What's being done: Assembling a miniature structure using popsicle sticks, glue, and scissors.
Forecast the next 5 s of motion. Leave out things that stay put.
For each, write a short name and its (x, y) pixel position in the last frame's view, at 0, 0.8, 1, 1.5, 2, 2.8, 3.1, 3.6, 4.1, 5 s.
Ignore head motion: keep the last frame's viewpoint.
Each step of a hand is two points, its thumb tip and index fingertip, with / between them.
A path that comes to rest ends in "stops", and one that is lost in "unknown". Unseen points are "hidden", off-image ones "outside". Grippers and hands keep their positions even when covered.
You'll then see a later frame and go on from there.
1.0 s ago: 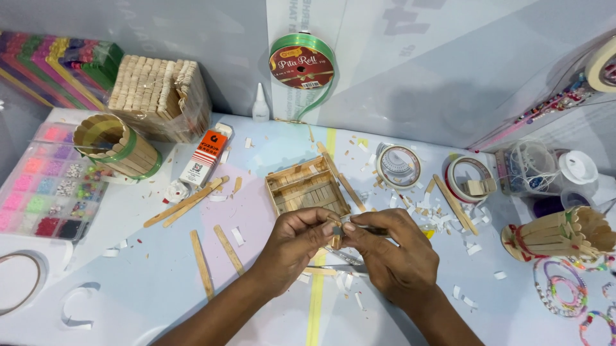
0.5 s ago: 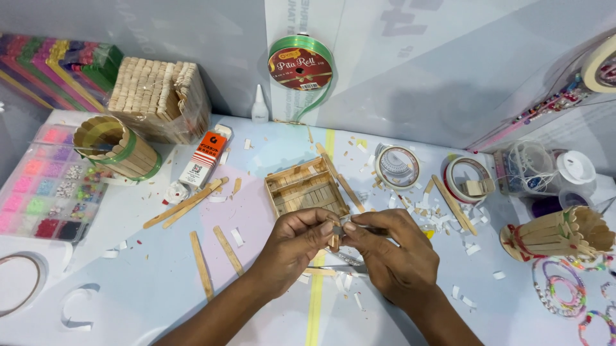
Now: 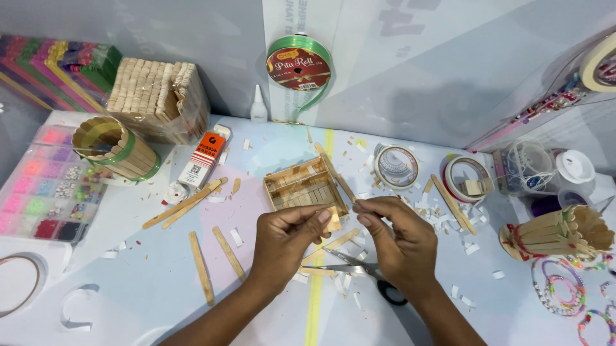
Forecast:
small wooden stick piece: (332, 219) (329, 214) (329, 215) (333, 217) (330, 213) (330, 225) (326, 184) (299, 170) stops
yellow craft knife: (385, 221) (366, 243) (370, 264) (369, 271) hidden hidden hidden hidden hidden (383, 236)
left hand: (328, 216)/(332, 207) (323, 211)/(329, 201) (323, 211)/(329, 203) (313, 204)/(328, 215) (323, 215)/(324, 199) (324, 229)/(325, 219) (280, 196)/(266, 155) (279, 193)/(269, 158) (276, 189)/(265, 151) (282, 191)/(273, 156)
right hand: (362, 216)/(360, 204) (359, 212)/(349, 213) (345, 225)/(341, 223) (341, 228)/(341, 234) (355, 212)/(347, 207) (338, 226)/(331, 222) (329, 188)/(326, 186) (304, 170)/(306, 176) (308, 169)/(309, 176) (310, 175)/(313, 181)

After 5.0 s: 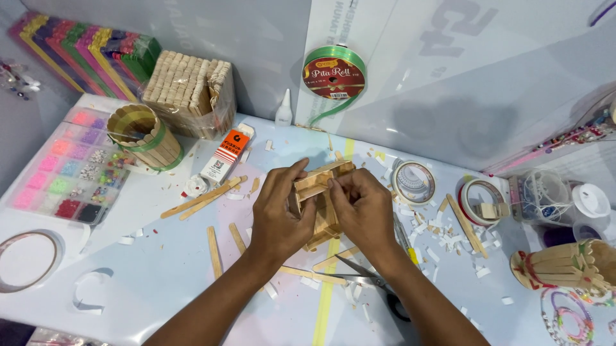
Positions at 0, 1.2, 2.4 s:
popsicle stick box: (322, 202) (334, 209) (319, 191)
small wooden stick piece: (327, 180) hidden (311, 167)
left hand: (308, 195)/(305, 160) (322, 198)/(314, 158) (298, 189)/(288, 159)
right hand: (335, 182)/(337, 188) (335, 195)/(330, 173) (377, 219)/(380, 215)

